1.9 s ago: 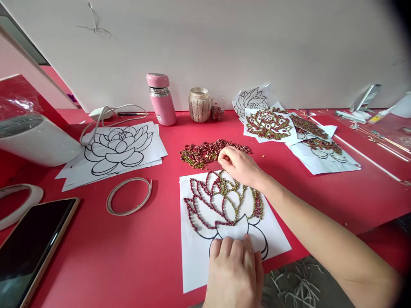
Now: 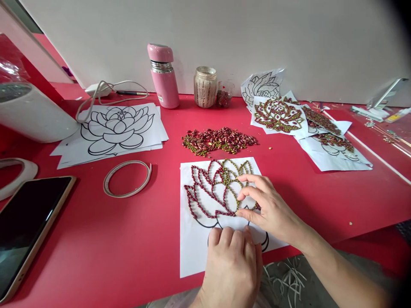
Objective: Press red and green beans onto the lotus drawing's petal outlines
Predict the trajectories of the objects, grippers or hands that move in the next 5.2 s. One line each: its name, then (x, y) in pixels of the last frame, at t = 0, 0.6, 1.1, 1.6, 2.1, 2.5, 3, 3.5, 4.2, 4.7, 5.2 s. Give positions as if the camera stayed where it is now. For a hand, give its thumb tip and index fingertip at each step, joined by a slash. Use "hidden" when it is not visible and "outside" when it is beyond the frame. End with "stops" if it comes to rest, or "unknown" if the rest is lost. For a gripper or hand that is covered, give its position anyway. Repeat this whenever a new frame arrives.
green bean: hidden hidden hidden (206, 156) (234, 169) (242, 210) (238, 210) hidden hidden hidden hidden
right hand: (240, 210)/(242, 203) (255, 186)/(253, 185) (225, 152)/(220, 152) (210, 154)/(211, 159) (238, 171)/(237, 176) (247, 209)/(246, 214) (244, 208)/(242, 214) (245, 208)/(243, 204) (247, 195)/(241, 191) (205, 154)/(206, 158) (208, 149)/(208, 154)

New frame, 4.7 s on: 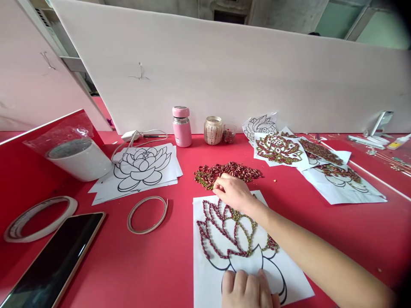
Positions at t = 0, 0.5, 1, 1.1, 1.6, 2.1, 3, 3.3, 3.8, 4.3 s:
green bean: hidden (215, 186) (258, 243) (257, 247) (254, 249) hidden hidden hidden hidden hidden
green bean: hidden hidden hidden hidden hidden hidden hidden hidden (217, 185) (243, 206)
right hand: (217, 188)/(217, 192) (220, 185)/(219, 189) (261, 239)/(262, 245) (261, 244)/(263, 251) (258, 245)/(258, 252) (265, 245)/(261, 251) (270, 248)/(255, 246) (235, 196)/(230, 195) (220, 185)/(220, 189) (247, 207)/(247, 210)

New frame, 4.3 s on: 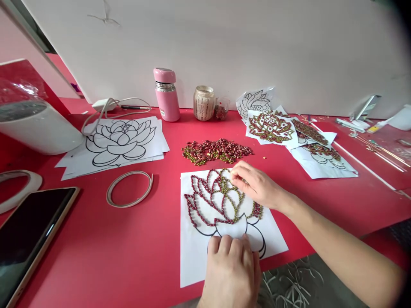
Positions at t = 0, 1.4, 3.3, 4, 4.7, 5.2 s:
green bean: hidden hidden (214, 162) (241, 211) stops
right hand: (235, 180)/(234, 184) (247, 207)/(241, 200) (218, 161)/(218, 166) (248, 210)/(246, 216) (250, 211)/(244, 215) (246, 212)/(245, 217)

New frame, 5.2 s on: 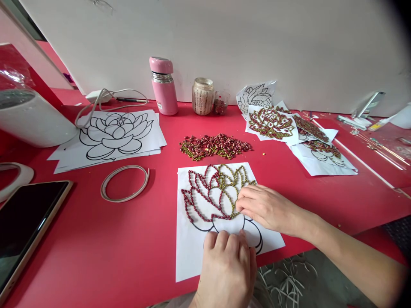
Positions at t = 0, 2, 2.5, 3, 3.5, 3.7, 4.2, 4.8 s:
lotus drawing sheet partly outlined with beans: (223, 215) hidden hidden (214, 221) stops
green bean: hidden hidden hidden (210, 154) (238, 209) (233, 214) (232, 215) hidden
right hand: (243, 208)/(242, 213) (246, 173)/(238, 165) (201, 158)/(200, 161) (212, 154)/(212, 159) (242, 208)/(244, 214) (238, 211)/(239, 218) (237, 212)/(236, 218) (237, 213)/(236, 211)

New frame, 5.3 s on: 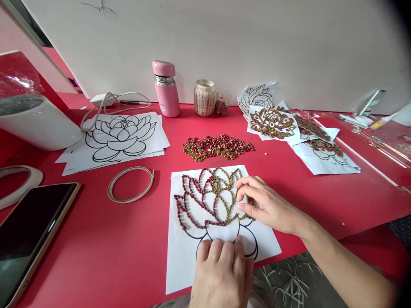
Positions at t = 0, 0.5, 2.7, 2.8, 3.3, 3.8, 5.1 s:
green bean: hidden hidden (230, 157) (231, 157) (249, 173) (241, 212) (239, 212)
right hand: (242, 204)/(242, 204) (248, 170)/(244, 166) (235, 156)/(233, 160) (235, 156)/(234, 160) (252, 174)/(251, 178) (245, 212)/(244, 214) (243, 212)/(243, 211)

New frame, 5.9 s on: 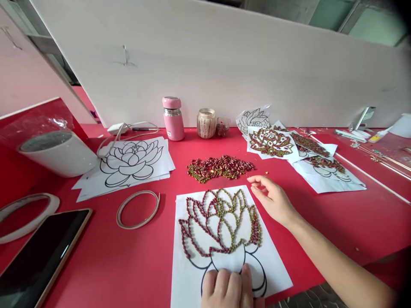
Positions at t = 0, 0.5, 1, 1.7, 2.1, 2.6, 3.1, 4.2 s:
green bean: hidden hidden (244, 173) (249, 238) (247, 239) (246, 242) hidden hidden
right hand: (253, 187)/(249, 182) (239, 177)/(237, 180) (247, 172)/(246, 176) (253, 242)/(252, 243) (251, 243)/(251, 243) (251, 245)/(249, 245) (251, 240)/(247, 232) (250, 236)/(247, 226)

